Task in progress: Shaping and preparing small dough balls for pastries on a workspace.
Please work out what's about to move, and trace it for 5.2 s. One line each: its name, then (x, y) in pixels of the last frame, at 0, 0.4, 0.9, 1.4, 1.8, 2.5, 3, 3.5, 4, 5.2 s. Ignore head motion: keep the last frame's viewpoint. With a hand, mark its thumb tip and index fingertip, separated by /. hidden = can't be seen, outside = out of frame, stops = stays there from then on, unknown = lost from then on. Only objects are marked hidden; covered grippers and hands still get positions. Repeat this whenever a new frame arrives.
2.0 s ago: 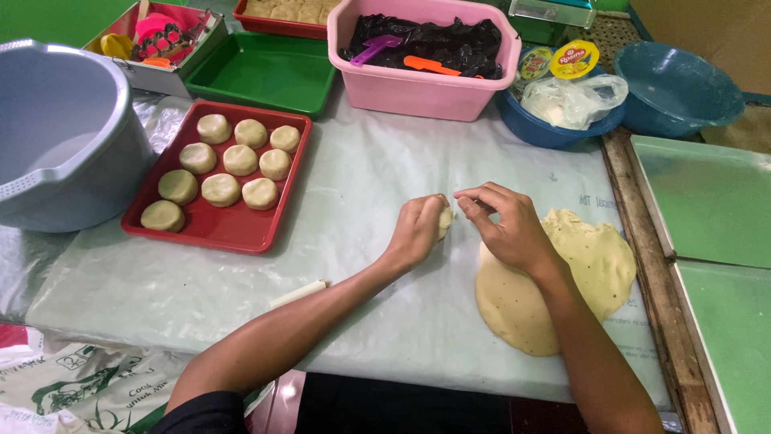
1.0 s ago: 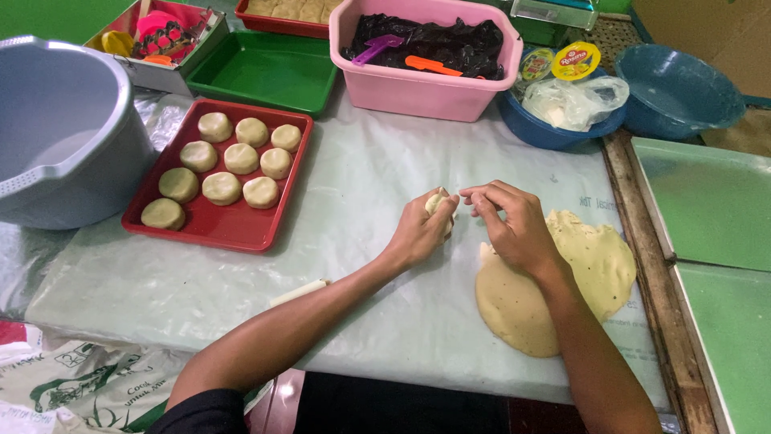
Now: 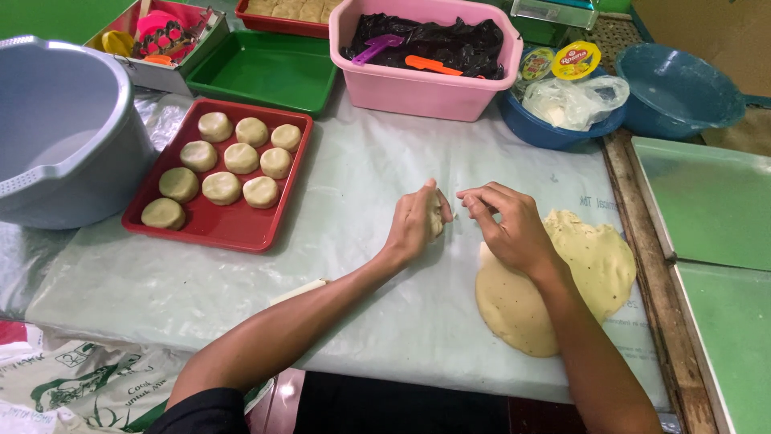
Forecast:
small pale dough ball: (436, 219) (431, 211) (435, 217) (433, 204) (434, 205) (430, 206) (416, 199) hidden hidden (435, 210)
left hand: (428, 183)/(443, 218) (443, 204)/(444, 225) (435, 201)/(441, 220) (462, 206)/(449, 196) (451, 205)/(456, 191) (465, 195)/(447, 224) (443, 180)/(435, 217) (400, 169)/(489, 209) (424, 175)/(483, 200) (467, 210)/(452, 220)
right hand: (468, 198)/(459, 196) (468, 200)/(458, 196) (468, 202)/(458, 199) (473, 203)/(462, 194) (471, 203)/(463, 195) (470, 197)/(468, 194) (469, 193)/(467, 178) (423, 239)/(430, 207) (499, 187)/(501, 221) (450, 233)/(469, 162)

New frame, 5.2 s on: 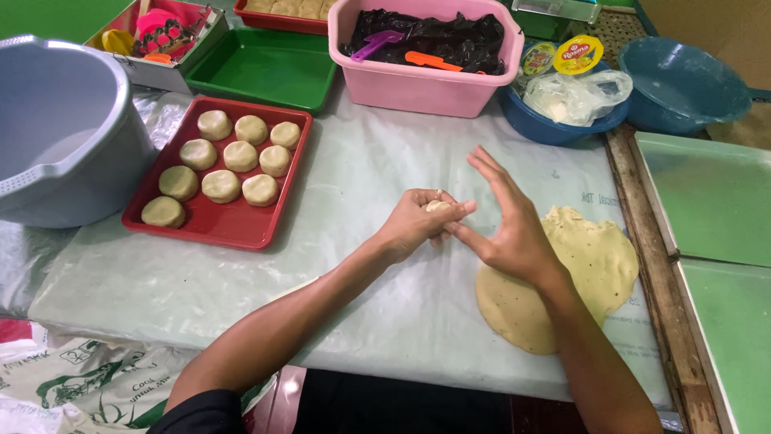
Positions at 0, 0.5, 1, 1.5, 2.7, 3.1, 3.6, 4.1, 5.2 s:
small pale dough ball: (436, 207) (432, 205) (430, 208) (432, 209) (428, 198) (431, 207) (439, 218) stops
left hand: (468, 206)/(453, 217) (464, 202)/(443, 226) (458, 214)/(472, 196) (473, 213)/(455, 231) (459, 197)/(465, 195) (461, 203)/(440, 233) (443, 226)/(450, 221) (458, 223)/(438, 216) (460, 212)/(453, 230)
right hand: (451, 230)/(471, 158) (468, 206)/(472, 177) (475, 199)/(475, 180) (482, 199)/(475, 198) (484, 211)/(476, 204) (477, 207)/(475, 198) (438, 228)/(436, 207) (447, 224)/(441, 208) (515, 233)/(510, 223)

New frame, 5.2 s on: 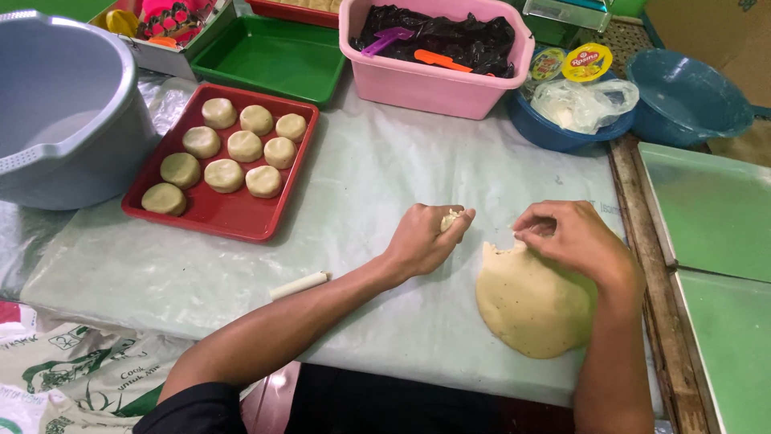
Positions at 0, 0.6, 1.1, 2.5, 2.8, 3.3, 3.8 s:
small pale dough ball: (449, 221) (441, 219) (442, 222) (432, 204) (449, 207) (435, 206) (421, 204)
left hand: (471, 213)/(462, 231) (462, 209)/(448, 243) (467, 216)/(454, 244) (441, 191)/(451, 210) (420, 154)/(478, 182) (415, 152)/(504, 199) (411, 151)/(444, 138)
right hand: (523, 237)/(518, 227) (519, 243)/(521, 237) (508, 232)/(513, 226) (493, 217)/(494, 197) (434, 226)/(439, 180) (446, 162)/(474, 192) (403, 211)/(410, 174)

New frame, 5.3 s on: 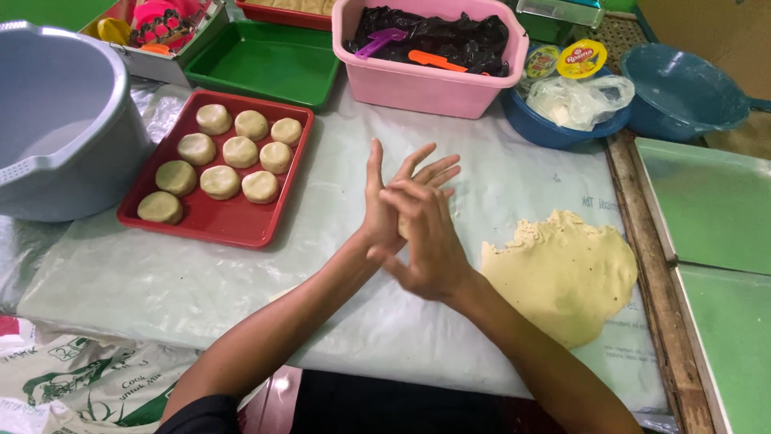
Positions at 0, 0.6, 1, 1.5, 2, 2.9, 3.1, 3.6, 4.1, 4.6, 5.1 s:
small pale dough ball: (405, 224) (401, 208) (455, 209) (484, 217) (463, 212) (438, 209) (433, 209) (445, 209) (456, 210) (467, 210) (443, 182)
left hand: (370, 145)/(437, 141) (369, 168)/(359, 103) (439, 238)/(439, 141) (500, 284)/(473, 164) (482, 239)/(440, 132) (499, 291)/(487, 168) (437, 188)/(411, 106) (506, 270)/(481, 145) (522, 299)/(511, 174) (487, 212)/(464, 162) (455, 162)/(467, 192)
right hand: (372, 238)/(389, 192) (412, 230)/(419, 161) (485, 164)/(457, 139) (543, 154)/(484, 114) (537, 174)/(470, 129) (508, 170)/(460, 150) (471, 187)/(423, 169) (530, 179)/(464, 144) (567, 172)/(499, 131) (552, 187)/(503, 124) (429, 212)/(442, 154)

